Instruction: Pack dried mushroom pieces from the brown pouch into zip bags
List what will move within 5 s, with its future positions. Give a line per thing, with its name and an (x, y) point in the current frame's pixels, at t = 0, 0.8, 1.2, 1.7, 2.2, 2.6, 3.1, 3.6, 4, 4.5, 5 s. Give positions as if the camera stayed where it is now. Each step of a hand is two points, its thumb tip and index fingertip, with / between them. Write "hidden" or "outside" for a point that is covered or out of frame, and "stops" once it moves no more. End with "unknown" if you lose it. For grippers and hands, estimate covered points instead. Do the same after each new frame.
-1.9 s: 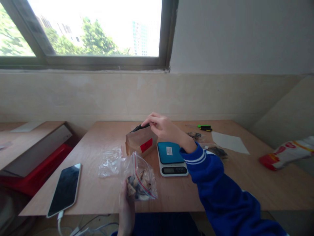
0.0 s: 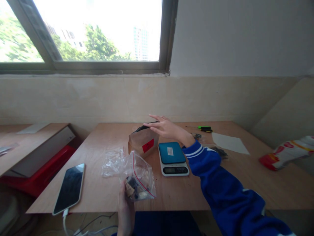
bunch of tan dried mushroom pieces: hidden hidden (144, 174) (152, 123) (150, 125) (148, 126) hidden hidden hidden hidden hidden
bunch of dark dried mushroom pieces: hidden hidden hidden hidden hidden hidden hidden hidden (139, 187) (139, 188) (147, 171)
left hand: (123, 182)/(131, 175) (131, 180)/(136, 173) (127, 179)/(136, 171) (119, 181)/(130, 172) (118, 182)/(130, 173) (118, 182)/(130, 173) (119, 181)/(130, 171) (125, 183)/(131, 171) (125, 182)/(132, 171) (126, 179)/(133, 170) (123, 178)/(130, 169)

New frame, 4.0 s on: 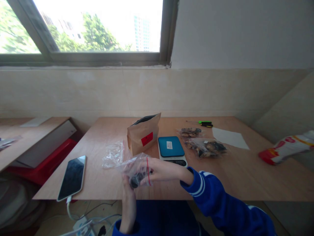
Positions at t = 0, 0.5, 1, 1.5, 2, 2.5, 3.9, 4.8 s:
clear zip bag with red seal: (136, 170) (138, 170) (137, 168) (114, 156) (115, 149) (113, 153) stops
clear zip bag with red seal: (210, 147) (210, 147) (210, 147) (210, 147) (210, 147) (210, 147) (196, 175) (186, 168)
bunch of dark dried mushroom pieces: (137, 178) (137, 178) (145, 162) (147, 111) (145, 119) hidden hidden hidden
left hand: (124, 173)/(131, 163) (125, 170)/(133, 162) (122, 169)/(129, 161) (102, 150)/(102, 148) (118, 151)/(116, 146) (138, 135)/(135, 122) (174, 168)/(174, 163) (179, 175)/(178, 172)
right hand: (140, 187)/(136, 180) (138, 185)/(137, 181) (145, 165)/(143, 160) (148, 114)/(147, 110) (147, 120)/(144, 120) (147, 125)/(143, 127) (193, 152)/(190, 145) (177, 168)/(176, 168)

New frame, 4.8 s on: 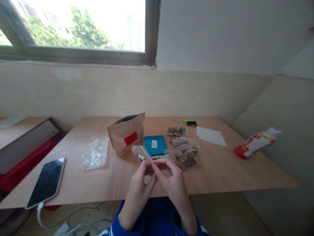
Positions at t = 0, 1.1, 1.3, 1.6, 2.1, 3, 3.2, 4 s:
clear zip bag with red seal: (150, 163) (168, 168) (159, 169) (154, 167) (154, 166) (136, 162) (125, 162) (114, 163)
bunch of pale and black mushroom pieces: hidden hidden hidden hidden (155, 173) (151, 164) (152, 132) hidden
left hand: (156, 172)/(156, 169) (145, 167)/(150, 166) (147, 169)/(151, 161) (146, 168)/(147, 160) (143, 167)/(144, 159) (126, 163)/(133, 161) (114, 163)/(125, 162) (103, 165)/(117, 164)
right hand: (154, 165)/(153, 165) (182, 156)/(180, 159) (175, 155)/(171, 157) (168, 164)/(164, 164) (152, 174)/(152, 165) (152, 168)/(151, 158) (155, 136)/(153, 127) (130, 124)/(126, 128)

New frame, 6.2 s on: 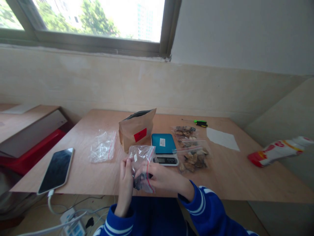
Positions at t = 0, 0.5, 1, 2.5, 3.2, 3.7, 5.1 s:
clear zip bag with red seal: (142, 168) (131, 166) (121, 166) (120, 166) (123, 166) (122, 166) hidden
bunch of large dark mushroom pieces: (141, 176) (148, 148) (139, 113) (140, 108) (139, 111) stops
left hand: (129, 159)/(132, 160) (119, 160)/(122, 160) (107, 163)/(111, 163) (107, 164)/(110, 164) (110, 164)/(113, 164) (110, 164)/(111, 164) unknown
right hand: (142, 181)/(134, 184) (151, 149)/(148, 145) (144, 113)/(139, 114) (135, 111)/(133, 105) (142, 108)/(136, 108) (146, 112)/(141, 107) (143, 114)/(141, 108)

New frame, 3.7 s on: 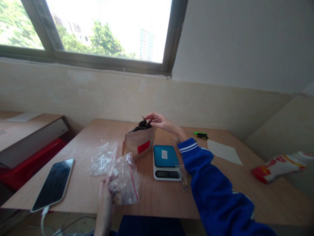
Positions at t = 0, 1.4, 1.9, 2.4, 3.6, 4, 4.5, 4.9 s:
clear zip bag with red seal: (124, 180) hidden (103, 153) (107, 154) (109, 164) (118, 164) (133, 167) (109, 157)
small tan mushroom slice: hidden hidden hidden hidden (109, 180) (118, 182) (126, 182) (143, 151)
right hand: (150, 124)/(145, 119) (147, 126)/(145, 121) (149, 124)/(148, 118) (150, 126)/(147, 127) (126, 173)/(126, 167) (137, 168)/(136, 166) (126, 189)/(126, 179) (147, 156)/(149, 155)

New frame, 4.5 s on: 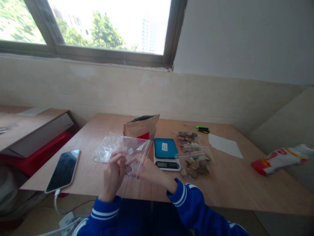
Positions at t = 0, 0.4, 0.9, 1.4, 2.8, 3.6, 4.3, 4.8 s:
clear zip bag with red seal: (133, 156) (111, 147) (114, 145) (111, 149) stops
clear zip bag of dried mushrooms: (195, 164) (195, 164) (192, 164) (191, 163) (171, 179) (140, 163) (140, 162) (166, 166)
small tan mushroom slice: (128, 169) (143, 141) hidden hidden hidden hidden hidden hidden
left hand: (123, 160)/(122, 157) (99, 150)/(96, 149) (111, 143)/(112, 138) (115, 150)/(118, 144) (159, 172)/(159, 174) (145, 168)/(144, 171) (150, 176)/(149, 181) (153, 177)/(150, 188)
right hand: (127, 175)/(127, 166) (146, 146)/(149, 145) (144, 116)/(141, 118) (179, 156)/(183, 147) (179, 160)/(178, 160) (145, 168)/(143, 163) (148, 170)/(146, 171) (181, 160)/(181, 165)

